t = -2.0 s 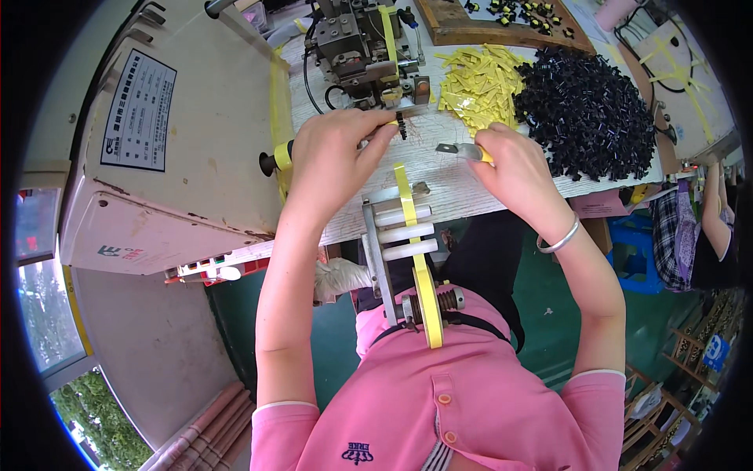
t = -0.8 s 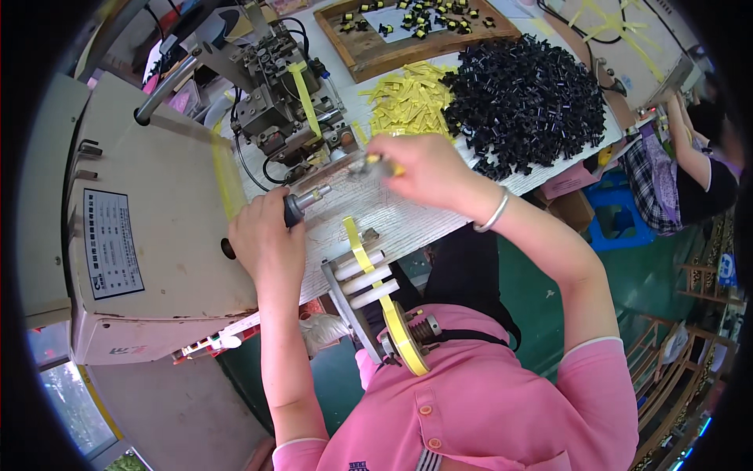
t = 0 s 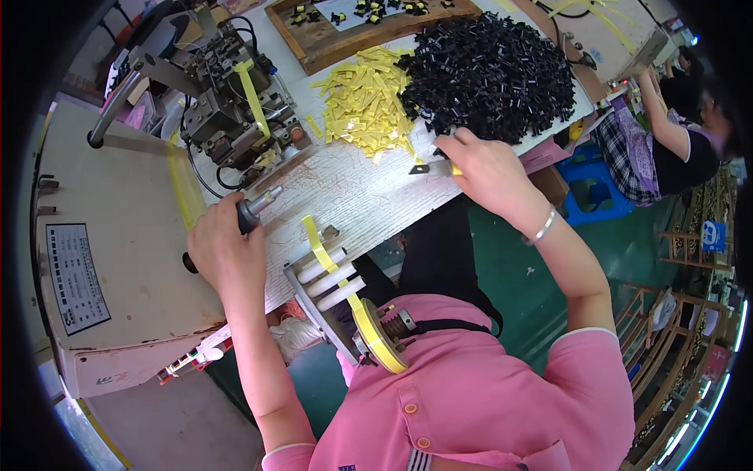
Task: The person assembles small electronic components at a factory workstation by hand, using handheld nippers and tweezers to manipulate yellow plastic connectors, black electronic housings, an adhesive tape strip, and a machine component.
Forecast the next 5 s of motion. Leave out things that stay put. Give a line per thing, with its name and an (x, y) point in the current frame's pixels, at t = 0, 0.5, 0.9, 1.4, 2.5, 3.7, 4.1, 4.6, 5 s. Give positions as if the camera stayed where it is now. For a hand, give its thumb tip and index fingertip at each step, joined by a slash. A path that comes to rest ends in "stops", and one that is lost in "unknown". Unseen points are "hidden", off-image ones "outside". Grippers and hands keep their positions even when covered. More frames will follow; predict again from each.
yellow-handled utility knife: (445, 168) (435, 114) (390, 98) (418, 67) (359, 174) (318, 155) (326, 119) (306, 56) (291, 57)
small black bobbin: hidden (417, 139) (358, 131) hidden (318, 194) (286, 186) stops
left hand: (251, 227)/(238, 200) (264, 220)/(243, 192) (342, 203)/(326, 172) (351, 211)/(345, 199) (312, 209)/(309, 191) (266, 212)/(256, 192) (287, 199)/(276, 182) stops
right hand: (462, 170)/(449, 152) (412, 127)/(416, 123) (358, 117)/(360, 115) (406, 78)/(416, 73) (318, 205)/(310, 184) (289, 180)/(297, 183) (291, 143)/(294, 146) (266, 62)/(263, 68) (259, 75)/(262, 86)

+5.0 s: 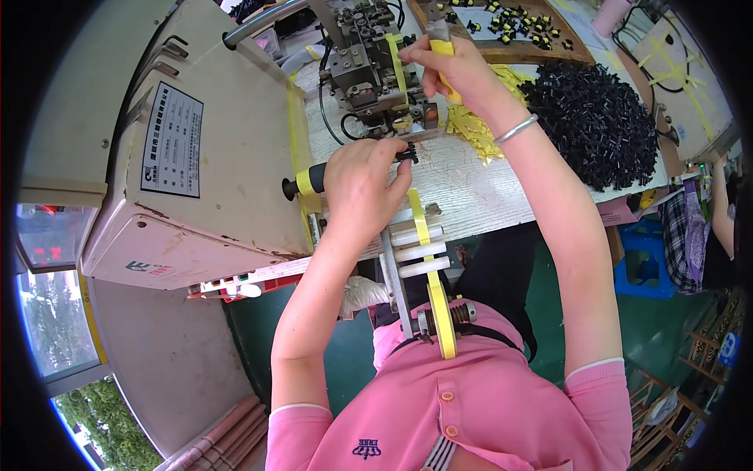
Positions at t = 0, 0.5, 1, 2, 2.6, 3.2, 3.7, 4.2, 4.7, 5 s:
yellow-handled utility knife: (441, 47) (452, 143) (451, 143) (455, 133) (442, 131) (438, 141) (444, 173) stops
right hand: (409, 51)/(406, 61) (421, 137)/(418, 139) (422, 159)/(422, 165) (425, 139)/(425, 139) (419, 139)/(428, 139) (412, 139)/(425, 135) (433, 165)/(424, 181) (426, 158)/(428, 183) (426, 158)/(431, 184) (420, 154)/(424, 180)

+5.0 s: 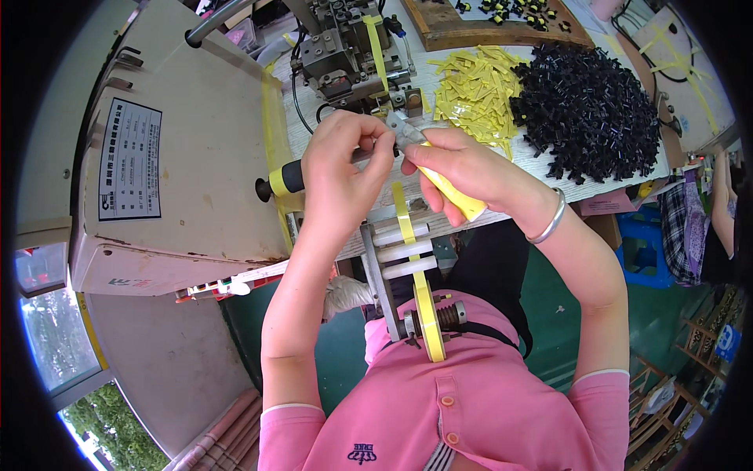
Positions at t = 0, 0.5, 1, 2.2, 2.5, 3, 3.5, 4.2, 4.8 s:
yellow-handled utility knife: (429, 162) (424, 163) (470, 142) (449, 187) (444, 169) (427, 169) (408, 110) (402, 143) (417, 127)
yellow adhesive tape strip from roll: (401, 211) (401, 211) (401, 211) (418, 207) (417, 199) (410, 199) (399, 188) (398, 198) (400, 197)
left hand: (387, 141)/(379, 140) (381, 160)/(378, 146) (374, 161)/(364, 145) (390, 187)/(386, 174) (386, 129)/(376, 127) (381, 170)/(380, 160) (380, 168)/(374, 163) (377, 170)/(372, 164) (377, 157)/(374, 151)
right hand: (403, 146)/(409, 174) (403, 145)/(406, 173) (448, 144)/(446, 151) (423, 183)/(422, 170) (432, 165)/(429, 158) (418, 169)/(412, 161) (386, 136)/(392, 134) (404, 145)/(397, 126) (389, 133)/(390, 134)

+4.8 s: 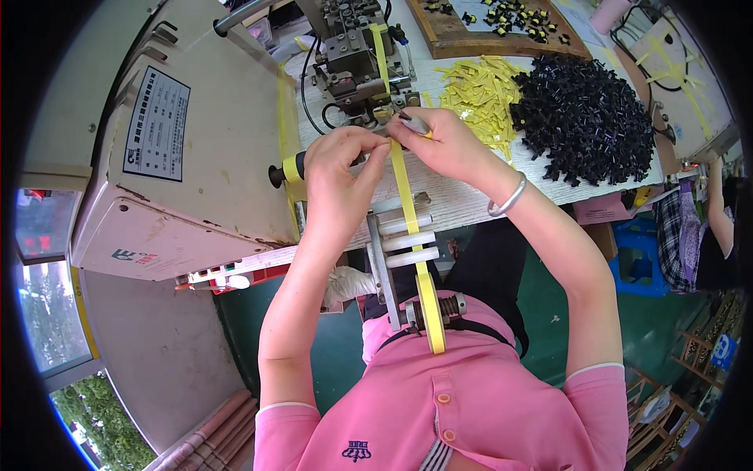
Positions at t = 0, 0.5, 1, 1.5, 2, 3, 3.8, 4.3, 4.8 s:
yellow-handled utility knife: (419, 127) (413, 135) (442, 132) (446, 130) (445, 131) (444, 127) stops
right hand: (392, 131)/(393, 133) (387, 138)/(396, 129) (407, 130)/(411, 131) (413, 130)/(414, 130) (410, 132)/(412, 126) (415, 131)/(417, 134) (411, 133)/(414, 136) (411, 134)/(415, 139) (414, 130)/(419, 132)

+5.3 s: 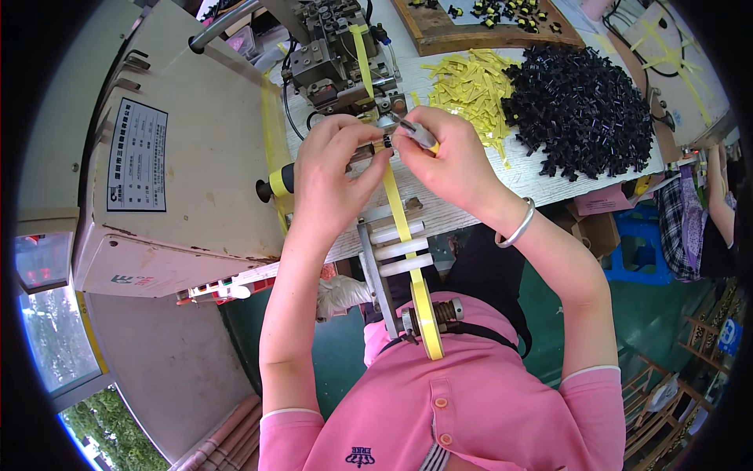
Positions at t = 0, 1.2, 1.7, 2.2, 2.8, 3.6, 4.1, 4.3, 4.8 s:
yellow-handled utility knife: (422, 137) (415, 187) (408, 191) (406, 192) (398, 187) (401, 198) (422, 178) (424, 177) (464, 97)
yellow adhesive tape strip from roll: (394, 198) (394, 198) (394, 198) (394, 198) (380, 162) (381, 152) (392, 192) stops
left hand: (379, 152)/(373, 140) (377, 150)/(372, 146) (371, 146)/(368, 145) (367, 140)/(362, 135) (372, 146)/(370, 142) (409, 136)/(397, 134) (356, 152)/(347, 156) (371, 151)/(368, 142) (367, 151)/(366, 146)
right hand: (397, 141)/(404, 139) (403, 157)/(399, 188) (394, 159)/(392, 192) (389, 160)/(389, 189) (384, 155)/(378, 182) (384, 148)/(375, 177) (390, 193)/(419, 188) (402, 186)/(424, 182) (480, 104)/(473, 95)

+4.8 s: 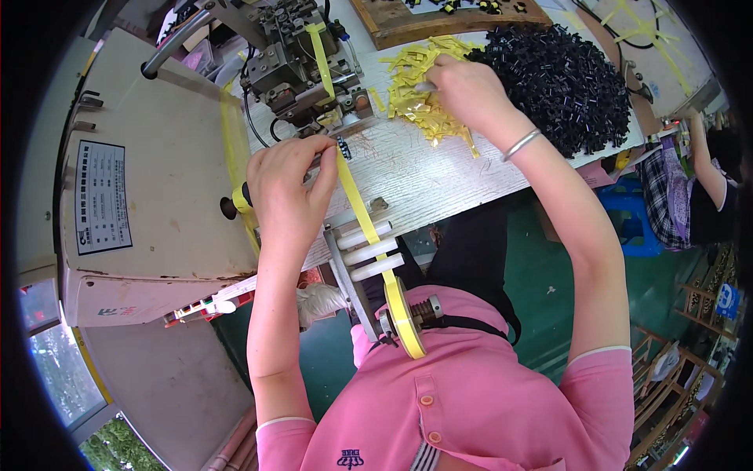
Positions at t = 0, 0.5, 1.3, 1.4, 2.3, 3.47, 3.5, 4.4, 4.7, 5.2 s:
yellow-handled utility knife: (428, 86) (404, 39) (447, 53) (442, 80) (413, 137) (385, 157) (384, 158) (388, 161) (388, 165) (391, 170)
small yellow tape piece: hidden hidden (414, 71) (400, 83) (365, 160) hidden hidden hidden hidden hidden
left hand: (328, 154)/(327, 148) (325, 155)/(323, 149) (329, 155)/(321, 142) (355, 162)/(346, 141) (347, 154)/(352, 147) (325, 164)/(330, 141) (325, 164)/(330, 141) (332, 147)/(330, 140) (333, 139)/(329, 135) (331, 136)/(330, 139)
right hand: (445, 91)/(437, 83) (389, 55)/(398, 54) (411, 68)/(411, 65) (397, 94)/(397, 89) (372, 157)/(372, 148) (353, 173)/(352, 173) (353, 173)/(352, 173) (360, 179)/(354, 173) (359, 172)/(354, 167) (364, 181)/(357, 174)

